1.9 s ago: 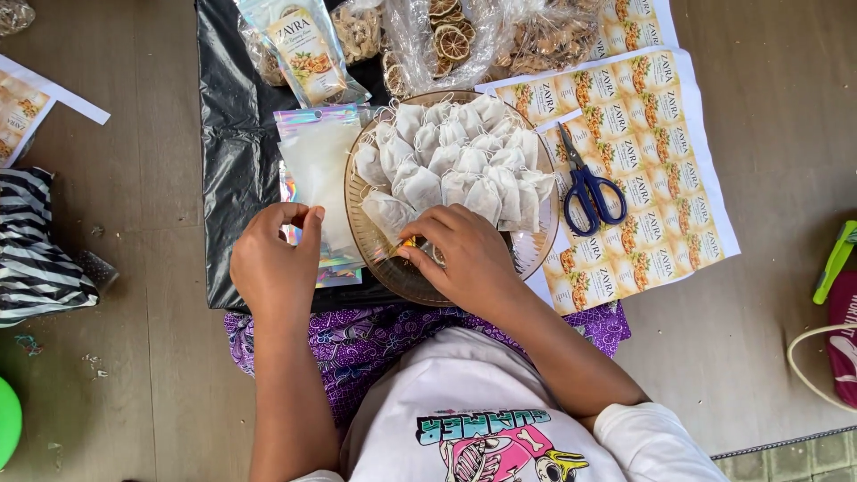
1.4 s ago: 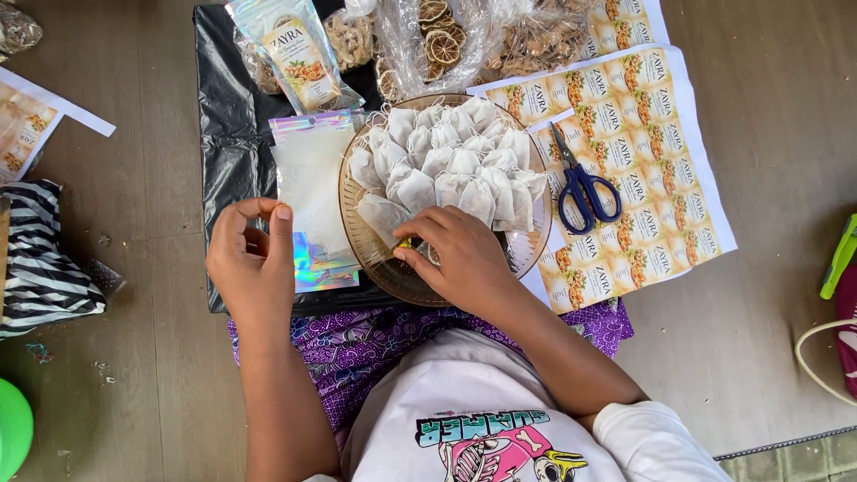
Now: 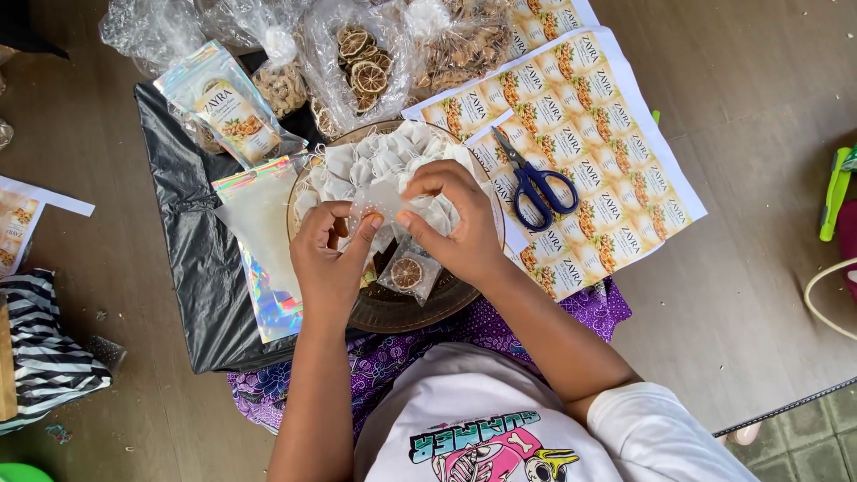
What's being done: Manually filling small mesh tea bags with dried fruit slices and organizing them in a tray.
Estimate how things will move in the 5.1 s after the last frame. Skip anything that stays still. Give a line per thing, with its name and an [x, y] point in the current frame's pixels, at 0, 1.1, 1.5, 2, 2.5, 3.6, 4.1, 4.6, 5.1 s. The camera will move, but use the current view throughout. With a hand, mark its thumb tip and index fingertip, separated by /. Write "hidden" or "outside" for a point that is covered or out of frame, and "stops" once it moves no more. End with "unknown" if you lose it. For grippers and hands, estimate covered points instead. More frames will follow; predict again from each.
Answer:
small clear dotted plastic sachet: [382, 208] [379, 221] [380, 190] [364, 188] [363, 189] [369, 202] [371, 210] [371, 202] [364, 194]
white mesh tea bag: hidden hidden hidden [433, 223] [435, 232] [428, 180] [409, 188] [371, 215] [362, 216]
left hand: [379, 213]/[366, 212] [393, 223]/[393, 213] [371, 215]/[368, 213] [368, 212]/[362, 210] [366, 214]/[360, 209] [369, 214]/[368, 210] [383, 222]/[372, 211] [381, 221]/[373, 201] [375, 220]/[364, 194]
right hand: [400, 209]/[406, 192] [400, 212]/[394, 214] [423, 194]/[417, 168] [435, 231]/[428, 195] [436, 236]/[434, 227] [403, 172]/[419, 160] [395, 186]/[405, 166] [371, 195]/[377, 190] [372, 223]/[371, 200]

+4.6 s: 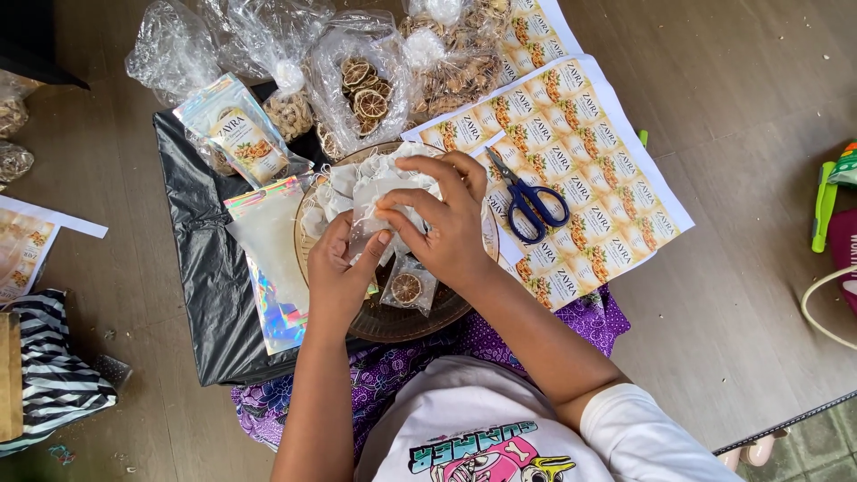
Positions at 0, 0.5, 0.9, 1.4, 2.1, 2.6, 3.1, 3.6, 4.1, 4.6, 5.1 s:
small clear dotted plastic sachet: [376, 214] [370, 206] [380, 216] [377, 218] [391, 220] [402, 222] stops
white mesh tea bag: [376, 225] [367, 227] hidden hidden [397, 230] [406, 229] [406, 228] [408, 227] [405, 224] [399, 230] [399, 231]
left hand: [385, 233]/[378, 214] [380, 231]/[370, 207] [369, 231]/[381, 220] [368, 230]/[383, 219] [367, 232]/[376, 219] [381, 238]/[387, 224] stops
right hand: [376, 207]/[382, 201] [377, 233]/[376, 212] [377, 236]/[380, 233] [381, 236]/[387, 226] [411, 201]/[416, 174] [453, 127]/[445, 98] [469, 139]/[463, 129] [483, 180]/[466, 132] [469, 154]/[462, 141] [374, 72]/[365, 68] [378, 71]/[365, 61]

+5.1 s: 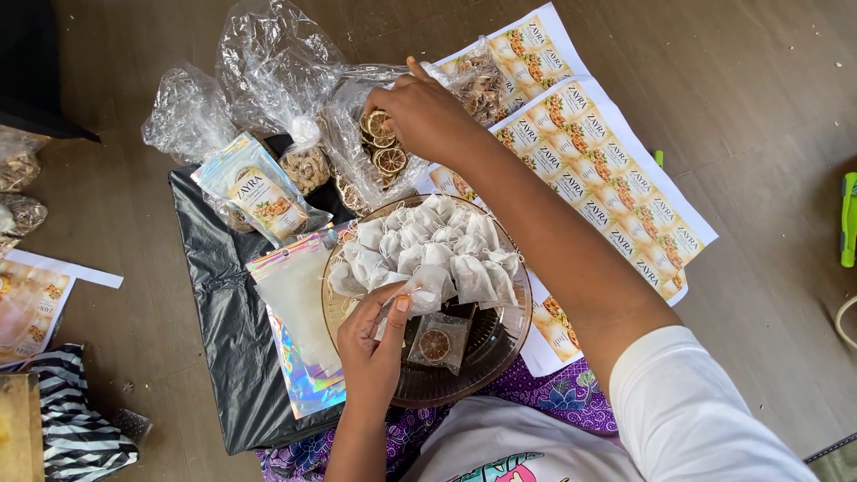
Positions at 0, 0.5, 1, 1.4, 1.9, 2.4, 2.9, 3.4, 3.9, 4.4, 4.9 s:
small clear dotted plastic sachet: [426, 288] [425, 287] [422, 282] [426, 284] [426, 285] [425, 281] [420, 278] [403, 277] [393, 279] [407, 287] [411, 290]
white mesh tea bag: [424, 296] [425, 295] [424, 292] [426, 292] [426, 293] [425, 289] [422, 288] [408, 293] [408, 304] [415, 307] [418, 307]
dried citrus slice: hidden hidden hidden hidden hidden hidden [385, 129] [400, 171] [431, 265] [424, 273] [419, 281]
left hand: [407, 303]/[411, 291] [406, 303]/[408, 289] [402, 299]/[406, 286] [407, 300]/[409, 289] [409, 298]/[411, 285] [408, 297]/[408, 282] [402, 294]/[405, 279] [392, 292]/[395, 274] [390, 294]/[392, 276] [397, 293]/[398, 278] [389, 292]/[396, 272]
right hand: [390, 124]/[376, 115] [385, 119]/[381, 111] [391, 122]/[389, 109] [391, 128]/[392, 130] [386, 131]/[388, 128] [402, 131]/[386, 131] [395, 128]/[385, 119] [415, 173]/[405, 158] [438, 266]/[441, 250] [434, 268]/[428, 256] [423, 271]/[417, 264]

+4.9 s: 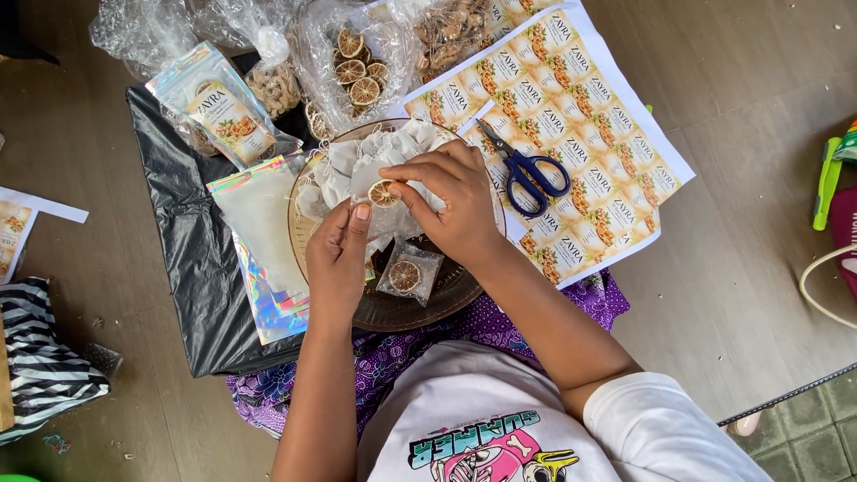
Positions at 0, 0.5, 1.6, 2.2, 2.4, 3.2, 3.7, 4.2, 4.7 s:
small clear dotted plastic sachet: [379, 208] [379, 208] [374, 199] [377, 200] [377, 198] [400, 239] [397, 238] [398, 239] [380, 231]
white mesh tea bag: [386, 225] [386, 228] hidden hidden hidden [402, 250] [400, 250] [401, 249] [384, 246]
dried citrus slice: [384, 193] [384, 208] [380, 211] [378, 223] [375, 219] [395, 248] [393, 247] [394, 247] [377, 242]
left hand: [358, 211]/[368, 194] [355, 214]/[364, 197] [376, 224]/[354, 178] [380, 224]/[356, 181] [373, 230]/[357, 186] [386, 230]/[394, 228] [384, 227]/[396, 230] [388, 226]/[401, 234] [366, 218]/[385, 235]
right hand: [388, 183]/[383, 175] [387, 191]/[379, 194] [373, 201]/[381, 197] [372, 209]/[373, 210] [370, 212]/[375, 202] [376, 220]/[391, 204] [387, 195]/[394, 198] [394, 184]/[397, 198] [487, 127]/[462, 142]

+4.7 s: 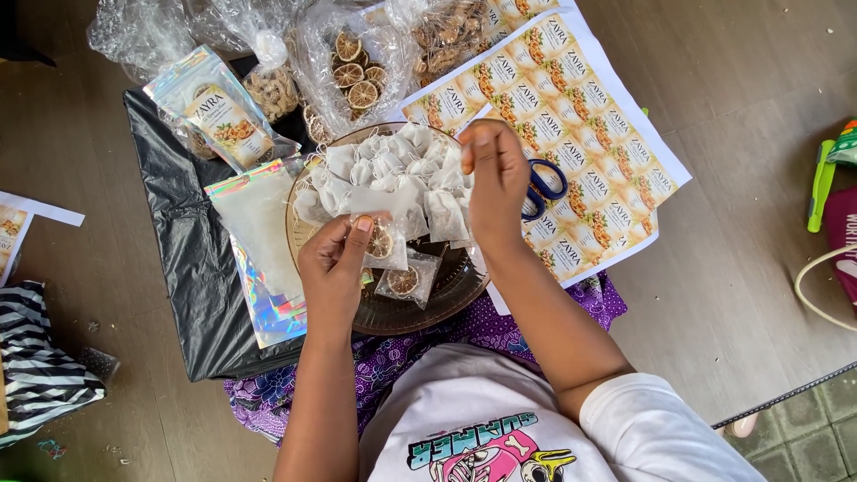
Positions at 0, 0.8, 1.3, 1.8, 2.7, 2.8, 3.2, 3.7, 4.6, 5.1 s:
small clear dotted plastic sachet: [380, 232] [376, 224] [373, 219] [371, 218] [372, 218] [372, 214] [385, 211] [392, 205] [390, 190] [386, 203]
white mesh tea bag: [384, 246] [381, 239] [379, 236] [379, 234] [378, 233] [379, 231] [391, 225] [397, 220] [399, 209] [393, 220]
dried citrus slice: [378, 242] [375, 235] [373, 231] [372, 231] [372, 230] [374, 228] [389, 220] [393, 216] [396, 204] [388, 216]
left hand: [367, 218]/[385, 235] [360, 217]/[378, 213] [358, 219]/[374, 212] [356, 218]/[373, 210] [357, 217]/[370, 206] [356, 214]/[367, 201] [367, 214]/[369, 197] [367, 204]/[371, 192] [389, 220]/[386, 204] [374, 212]/[374, 191]
right hand: [486, 129]/[461, 144] [494, 146]/[471, 131] [486, 152]/[468, 140] [498, 142]/[472, 133] [489, 153]/[472, 126] [462, 162]/[456, 131] [399, 201]/[399, 198] [416, 192]/[417, 189] [419, 187]/[417, 181] [411, 199]/[410, 193]

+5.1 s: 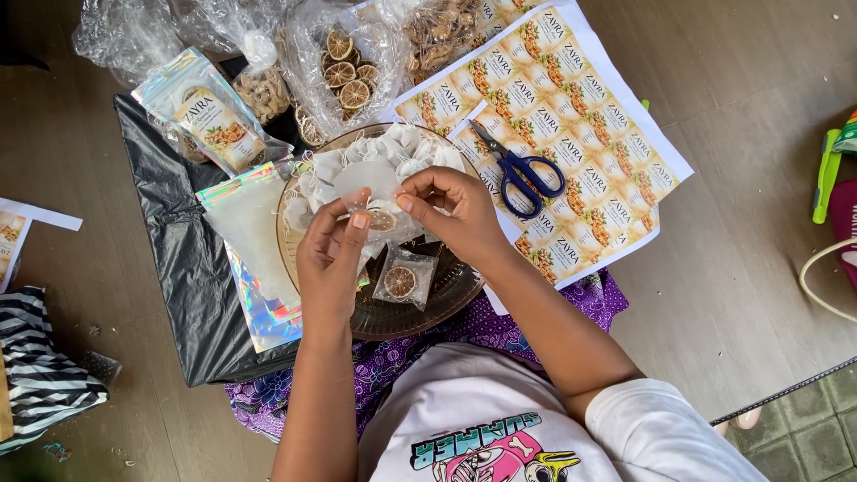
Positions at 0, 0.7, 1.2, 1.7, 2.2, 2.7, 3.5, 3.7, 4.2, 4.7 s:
small clear dotted plastic sachet: [376, 206] [381, 213] [387, 225] [391, 234] [398, 232] [388, 221] [383, 212] [386, 211] [380, 210] [374, 204]
white mesh tea bag: [384, 224] [387, 224] [391, 232] [394, 240] [399, 237] [388, 225] [385, 215] [388, 213] [381, 212] [375, 207]
dried citrus slice: [379, 220] [383, 220] [387, 228] [389, 237] [392, 234] [382, 222] [381, 212] [384, 211] [377, 210] [368, 203]
left hand: [364, 217]/[363, 195] [348, 212]/[349, 205] [352, 218]/[349, 204] [351, 227]/[366, 231] [353, 234]/[379, 234] [376, 232]/[381, 226] [360, 219]/[361, 216] [361, 218]/[364, 220] [367, 217]/[363, 205] [371, 217]/[365, 202]
right hand: [402, 202]/[401, 195] [409, 198]/[410, 190] [415, 201]/[414, 190] [413, 205]/[416, 200] [416, 194]/[416, 194] [411, 192]/[412, 194] [402, 205]/[413, 200] [407, 195]/[414, 199] [404, 200]/[408, 198] [398, 201]/[403, 177]

